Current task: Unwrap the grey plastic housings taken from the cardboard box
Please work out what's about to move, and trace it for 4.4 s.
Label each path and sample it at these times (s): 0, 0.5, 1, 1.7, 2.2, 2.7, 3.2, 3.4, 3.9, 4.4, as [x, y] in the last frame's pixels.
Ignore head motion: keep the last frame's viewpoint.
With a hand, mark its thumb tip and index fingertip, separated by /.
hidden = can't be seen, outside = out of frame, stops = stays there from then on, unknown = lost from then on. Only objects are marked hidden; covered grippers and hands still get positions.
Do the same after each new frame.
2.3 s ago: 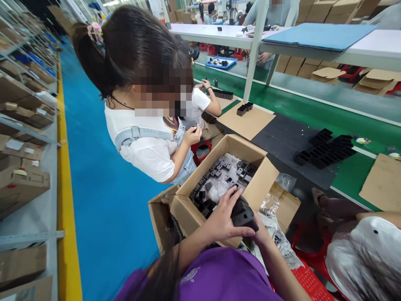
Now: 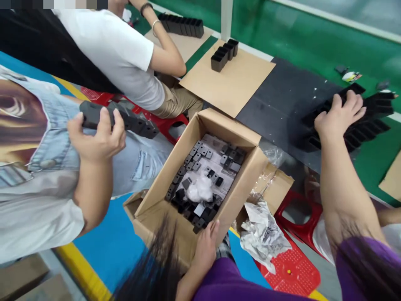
pair of grey plastic housings: hidden hidden [218, 167] [201, 203] [194, 210] [193, 215] [183, 252] [179, 260] [171, 281] [170, 289]
left hand: [214, 241]/[221, 220] [226, 171]/[220, 160] [224, 170]/[215, 161] [190, 207]/[187, 194] [191, 209]/[186, 196] [193, 229]/[185, 196] [202, 280]/[164, 224] [199, 295]/[158, 228] outside/[147, 245] outside/[149, 251]
right hand: [312, 107]/[319, 101] [247, 162]/[239, 157] [245, 165]/[239, 159] [208, 217]/[215, 189] [207, 221]/[201, 199] [200, 227]/[198, 203] [187, 279]/[204, 232] [183, 292]/[203, 239] outside/[201, 256] outside/[200, 271]

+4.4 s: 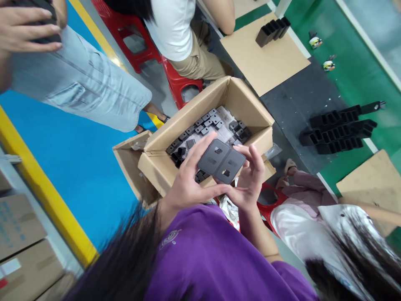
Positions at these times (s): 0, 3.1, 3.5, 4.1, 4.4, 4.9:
pair of grey plastic housings: [221, 161] [204, 190] [198, 246] [200, 271] [201, 273] [204, 271]
pair of grey plastic housings: hidden hidden [225, 181] [230, 196] stops
left hand: [228, 190]/[213, 135] [206, 208]/[207, 173] [205, 264]/[208, 223] [194, 272]/[213, 260] [196, 273]/[217, 265] [200, 272]/[221, 262]

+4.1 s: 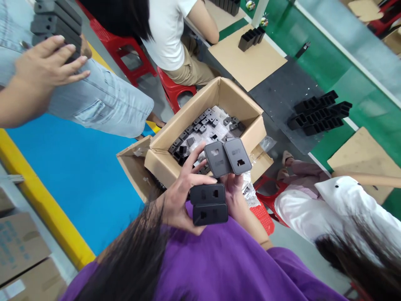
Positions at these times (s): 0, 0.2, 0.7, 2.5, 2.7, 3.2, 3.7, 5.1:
pair of grey plastic housings: [209, 204] [211, 205] [213, 203] [204, 192] [200, 187] [195, 163] [215, 151] [287, 95]
pair of grey plastic housings: [228, 157] [229, 157] [230, 156] [229, 156] [227, 152] [212, 143] [229, 135] [297, 90]
left hand: [205, 215]/[218, 184] [207, 217]/[221, 184] [210, 216]/[224, 183] [204, 209]/[210, 177] [202, 209]/[205, 174] [183, 169]/[193, 146] [205, 151]/[213, 146] [235, 128]/[229, 117]
right hand: [236, 172]/[221, 167] [237, 170]/[220, 154] [240, 167]/[220, 148] [239, 154]/[233, 155] [234, 161]/[233, 158] [214, 165]/[206, 156] [214, 156]/[218, 145] [250, 119]/[246, 116]

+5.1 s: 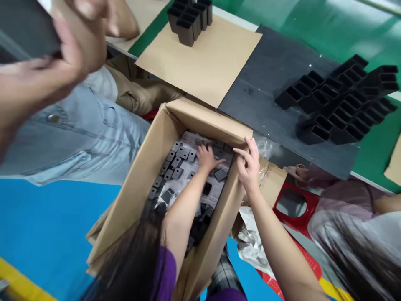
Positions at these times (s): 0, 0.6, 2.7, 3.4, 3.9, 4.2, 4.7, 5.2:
left hand: [224, 158]/[211, 144] [226, 162]/[235, 153] outside/[139, 281] unknown

